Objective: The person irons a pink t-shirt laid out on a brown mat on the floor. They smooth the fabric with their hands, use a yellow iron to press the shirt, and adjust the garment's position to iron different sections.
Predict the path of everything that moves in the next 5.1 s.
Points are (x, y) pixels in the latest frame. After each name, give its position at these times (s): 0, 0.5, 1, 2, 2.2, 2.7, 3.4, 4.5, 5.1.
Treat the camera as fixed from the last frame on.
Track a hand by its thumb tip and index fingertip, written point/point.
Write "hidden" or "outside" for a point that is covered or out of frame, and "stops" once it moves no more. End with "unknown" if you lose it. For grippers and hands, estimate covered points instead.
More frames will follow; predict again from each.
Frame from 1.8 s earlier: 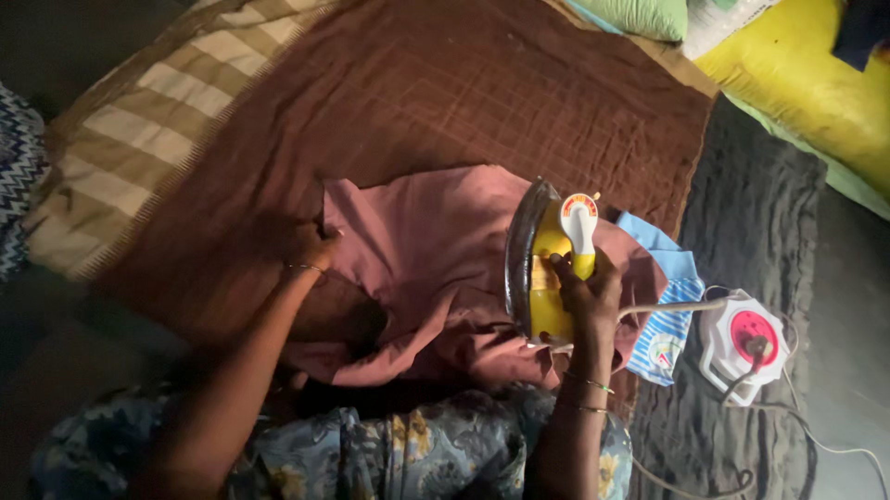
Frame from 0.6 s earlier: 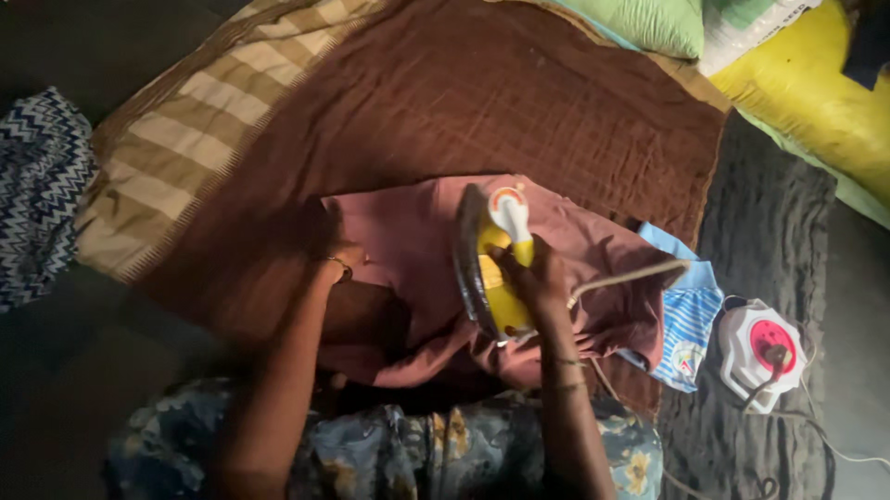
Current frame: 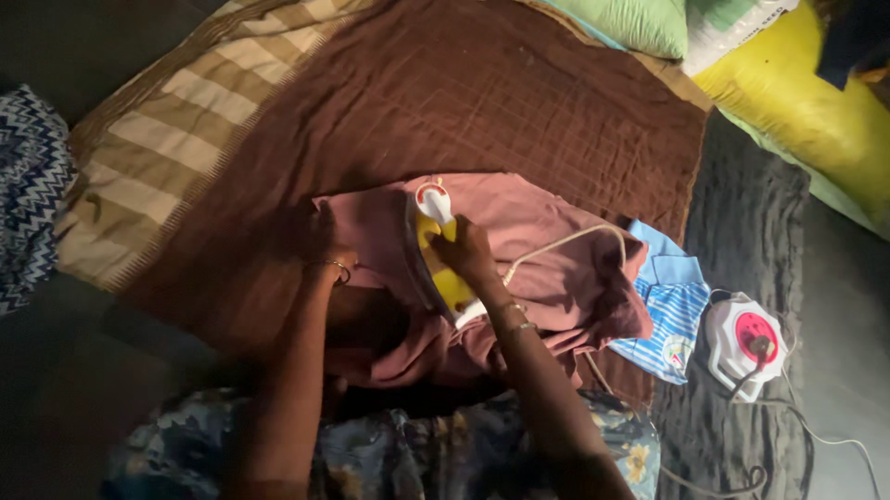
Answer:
yellow clothes iron: (439, 256) (423, 201) (434, 195) (459, 222) (438, 227) (376, 212) (398, 231) (382, 237) (392, 221)
left hand: (350, 253)/(320, 202) (359, 249)/(337, 201) (357, 248)/(334, 205) (351, 229)/(334, 205) (348, 225)/(333, 205) (335, 211)/(318, 205) (374, 272)/(376, 272) (334, 224)/(315, 215) (470, 376)/(455, 358)
right hand: (430, 236)/(450, 232) (420, 180)/(437, 171) (436, 172)/(447, 161) (462, 214)/(455, 201) (436, 221)/(436, 210) (381, 203)/(379, 174) (400, 221)/(404, 201) (383, 222)/(379, 222) (392, 214)/(394, 202)

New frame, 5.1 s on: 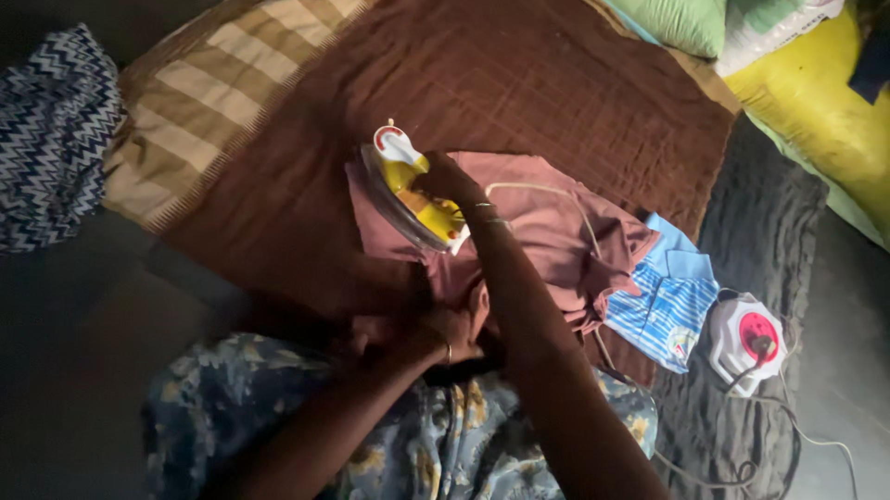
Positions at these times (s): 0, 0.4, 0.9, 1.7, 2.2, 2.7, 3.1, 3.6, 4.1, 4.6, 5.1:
yellow clothes iron: (412, 193) (441, 213) (444, 234) (401, 192) (397, 208) (415, 182) (478, 186) (458, 220) (409, 195) (399, 194) (396, 186)
left hand: (476, 352)/(462, 334) (471, 371)/(466, 364) (375, 214)/(375, 204) (362, 176)/(356, 146) (356, 176)/(345, 145) (377, 230)/(376, 223) (396, 245)/(397, 243) (365, 206)/(363, 199) (358, 178)/(355, 168) stops
right hand: (413, 186)/(415, 175) (435, 205)/(438, 210) (435, 221)/(442, 225) (401, 176)/(402, 179) (399, 190)/(409, 182) (419, 173)/(429, 147) (491, 178)/(504, 169) (456, 210)/(459, 214) (414, 180)/(418, 166) (398, 177)/(411, 170) (398, 169)/(407, 160)

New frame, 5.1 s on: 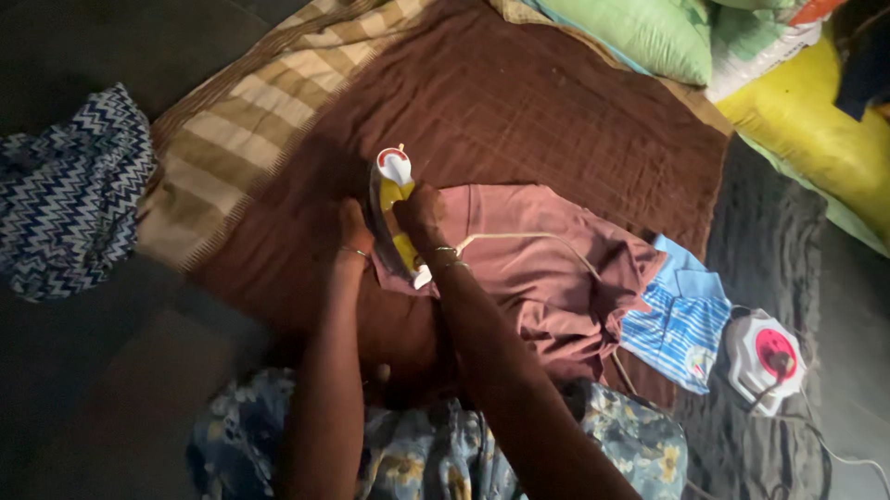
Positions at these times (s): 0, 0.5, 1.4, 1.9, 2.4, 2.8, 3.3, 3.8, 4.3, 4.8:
yellow clothes iron: (399, 219) (412, 208) (479, 247) (597, 290) outside (753, 392) (690, 336) (658, 320) stops
pink t-shirt: (526, 275) (526, 275) (526, 275) (526, 275) (554, 282) (548, 286) (388, 240) (406, 244) (446, 264) (441, 263)
left hand: (358, 216)/(356, 207) (357, 221)/(356, 208) (358, 229)/(359, 208) (357, 254)/(359, 233) (383, 270)/(383, 244) (406, 280)/(402, 251) (321, 135)/(326, 142) (348, 143)/(335, 112) (433, 188)/(438, 179) (426, 277)/(420, 281)
right hand: (401, 204)/(409, 195) (421, 201)/(424, 177) (480, 240)/(494, 227) (605, 277)/(623, 266) outside (757, 380)/(775, 391) (692, 324)/(719, 331) (657, 304)/(681, 308) (588, 307)/(597, 312) (499, 336)/(498, 329)

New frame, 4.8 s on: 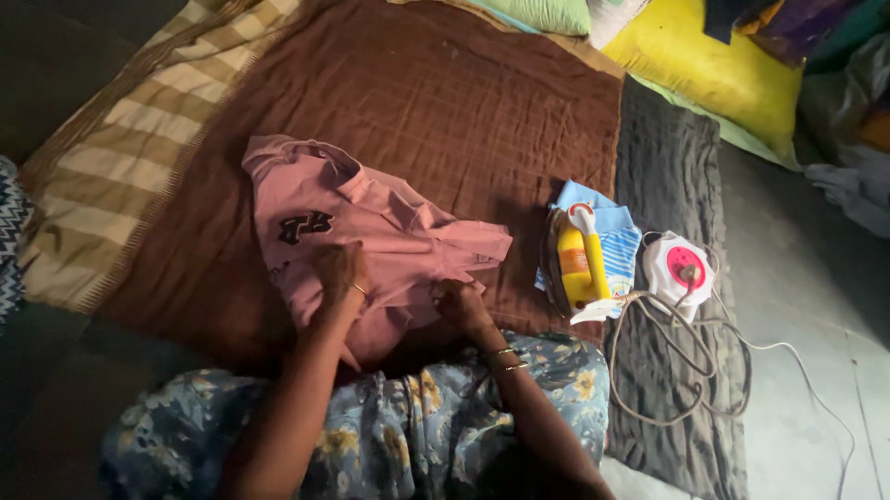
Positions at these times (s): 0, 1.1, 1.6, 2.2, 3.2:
pink t-shirt: (369, 243) (375, 234) (371, 225) (374, 220) (370, 212)
left hand: (362, 261)/(357, 266) (409, 234)/(401, 229) (444, 316)/(427, 304) (418, 245)/(420, 250) (457, 273)/(456, 244)
right hand: (439, 301)/(436, 294) (449, 272)/(456, 248) (478, 258)/(480, 239) (482, 268)/(502, 241) (450, 275)/(450, 250)

